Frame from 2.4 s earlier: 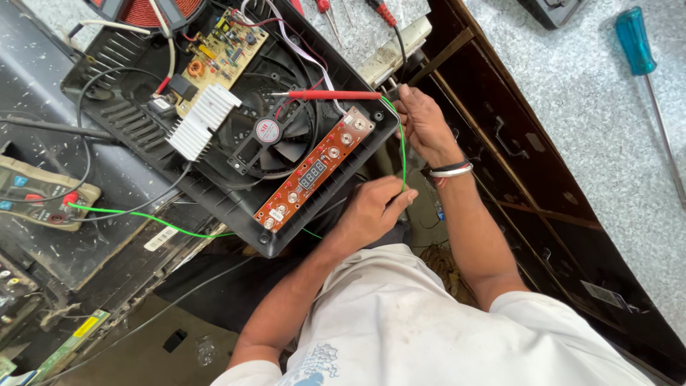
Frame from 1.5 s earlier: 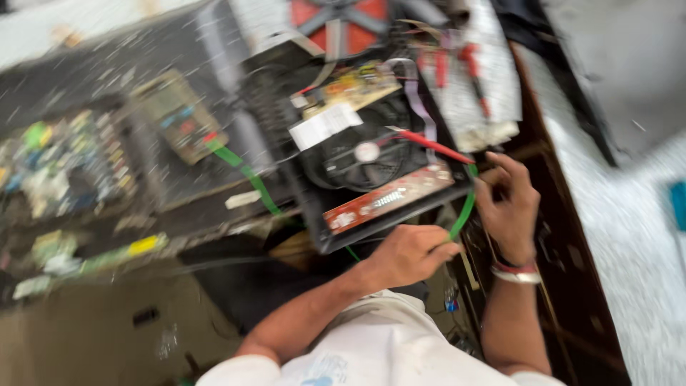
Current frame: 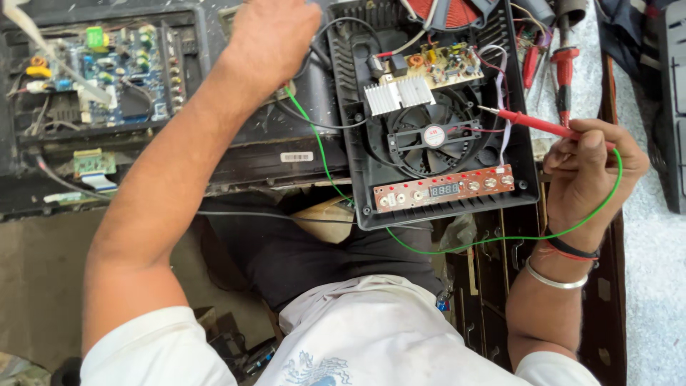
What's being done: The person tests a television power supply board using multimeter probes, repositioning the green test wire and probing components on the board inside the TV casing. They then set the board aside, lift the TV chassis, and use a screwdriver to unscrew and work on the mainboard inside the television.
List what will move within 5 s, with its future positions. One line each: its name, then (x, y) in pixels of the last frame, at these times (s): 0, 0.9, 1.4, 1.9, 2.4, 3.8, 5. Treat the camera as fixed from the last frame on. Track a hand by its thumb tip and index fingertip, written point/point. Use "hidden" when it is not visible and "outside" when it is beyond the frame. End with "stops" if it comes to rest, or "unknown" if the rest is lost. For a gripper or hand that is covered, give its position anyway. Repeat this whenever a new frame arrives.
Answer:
red test probe with green wire: (549, 128) (552, 120) (526, 104) (527, 97) (473, 65) (460, 59) (501, 65)
black multimeter probe: (317, 54) (301, 35) (291, 23) outside (344, 45) hidden hidden
right hand: (594, 139)/(571, 136) (586, 132)/(570, 128) (543, 114)/(542, 110) (540, 108)/(542, 103) (485, 81)/(483, 69) (466, 77)/(465, 62) (508, 78)/(515, 65)

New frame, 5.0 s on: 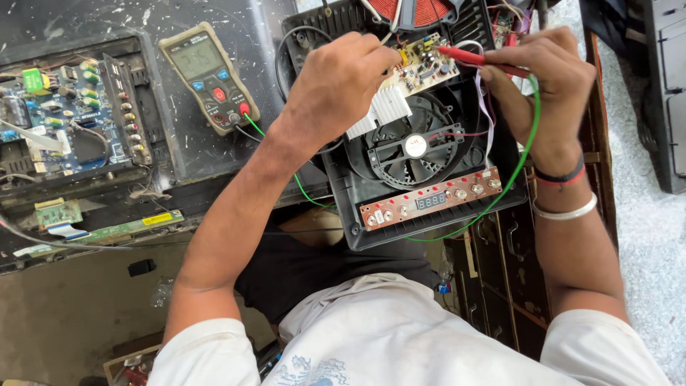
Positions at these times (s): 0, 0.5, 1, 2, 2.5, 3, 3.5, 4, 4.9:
red test probe with green wire: (477, 60) (532, 87) (575, 117) (524, 109) (549, 106) (536, 102) (552, 111) (516, 87) (478, 68)
black multimeter probe: hidden (309, 81) (281, 131) (325, 87) (270, 52) stops
left hand: (387, 70)/(394, 58) (312, 90)/(307, 72) (274, 142)/(263, 133) (330, 95)/(323, 78) (235, 112)/(231, 94) (250, 104)/(257, 99) (250, 105)/(250, 99) unknown
right hand: (486, 74)/(492, 60) (545, 95)/(552, 90) (606, 132)/(595, 125) (552, 122)/(548, 108) (576, 126)/(569, 118) (563, 117)/(560, 109) (581, 128)/(574, 115) (543, 95)/(539, 86) (492, 73)/(497, 67)

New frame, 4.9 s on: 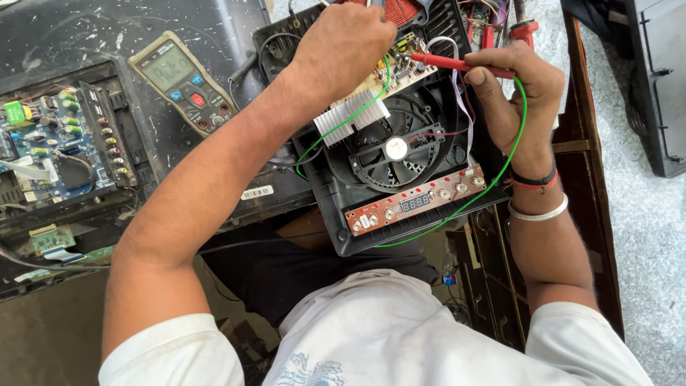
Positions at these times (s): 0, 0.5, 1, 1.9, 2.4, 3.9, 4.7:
red test probe with green wire: (456, 64) (447, 57) (426, 64) (426, 64) (425, 63) stops
right hand: (468, 70)/(474, 62) (462, 66)/(464, 55) (439, 70)/(442, 64) (434, 69)/(437, 65) (435, 69)/(437, 65) (437, 65)/(438, 60) (440, 65)/(441, 58)

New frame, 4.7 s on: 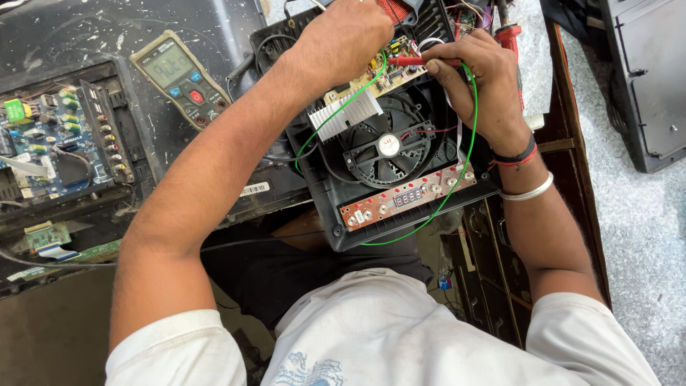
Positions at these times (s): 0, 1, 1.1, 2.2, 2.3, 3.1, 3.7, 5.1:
red test probe with green wire: (416, 61) (333, 176) (308, 187) (127, 132) (134, 124) (170, 136) stops
left hand: (357, 49)/(365, 45) (338, 210)/(335, 196) (310, 205)/(315, 194) (154, 141)/(123, 121) (164, 138)/(118, 112) (283, 166)/(275, 154) (301, 145)/(296, 137) (303, 147)/(302, 117)
right hand: (429, 66)/(430, 59) (356, 221)/(346, 208) (347, 225)/(329, 215) (486, 146)/(476, 134) (482, 159)/(474, 154) (540, 126)/(528, 126) (479, 101)/(480, 93) (480, 101)/(484, 95)

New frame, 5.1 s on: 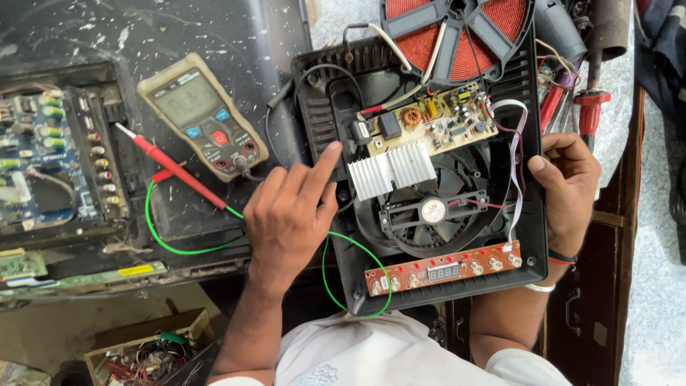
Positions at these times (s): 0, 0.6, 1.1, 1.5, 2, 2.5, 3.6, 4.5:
smartphone in white and orange case: hidden hidden hidden (92, 362) (188, 348) (247, 339) (273, 351) (280, 350)
left hand: (330, 185)/(335, 155) (283, 200)/(268, 192) unknown
right hand: (532, 157)/(537, 150) (534, 131)/(535, 125) (521, 114)/(525, 107) (506, 129)/(511, 121) (510, 134)/(516, 125) (513, 132)/(521, 122) (510, 119)/(515, 112) (513, 97)/(515, 94)

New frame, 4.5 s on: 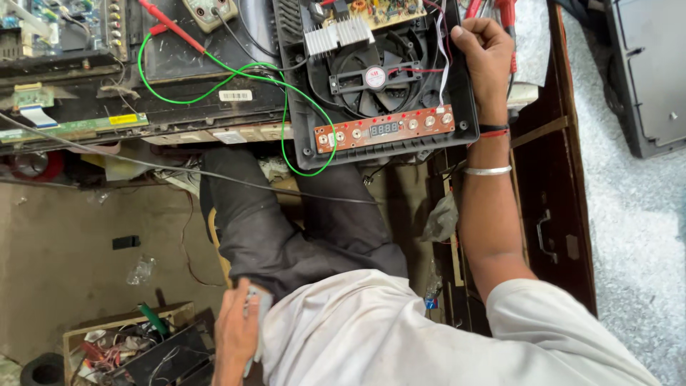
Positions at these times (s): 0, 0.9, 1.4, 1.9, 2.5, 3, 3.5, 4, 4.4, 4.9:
left hand: (255, 304)/(246, 287) (227, 294)/(223, 282) (244, 306)/(234, 279) (249, 289)/(256, 274) (310, 80)/(305, 66) (311, 101)/(307, 89) (313, 103)/(310, 95) (313, 101)/(308, 93) stops
right hand: (457, 28)/(460, 27) (424, 187)/(419, 193) (452, 161)/(448, 168) (478, 153)/(472, 160) (488, 40)/(486, 37) (473, 68)/(480, 62) (476, 72)/(488, 66) (473, 66)/(483, 61) (470, 60)/(480, 56) (476, 61)/(485, 57)

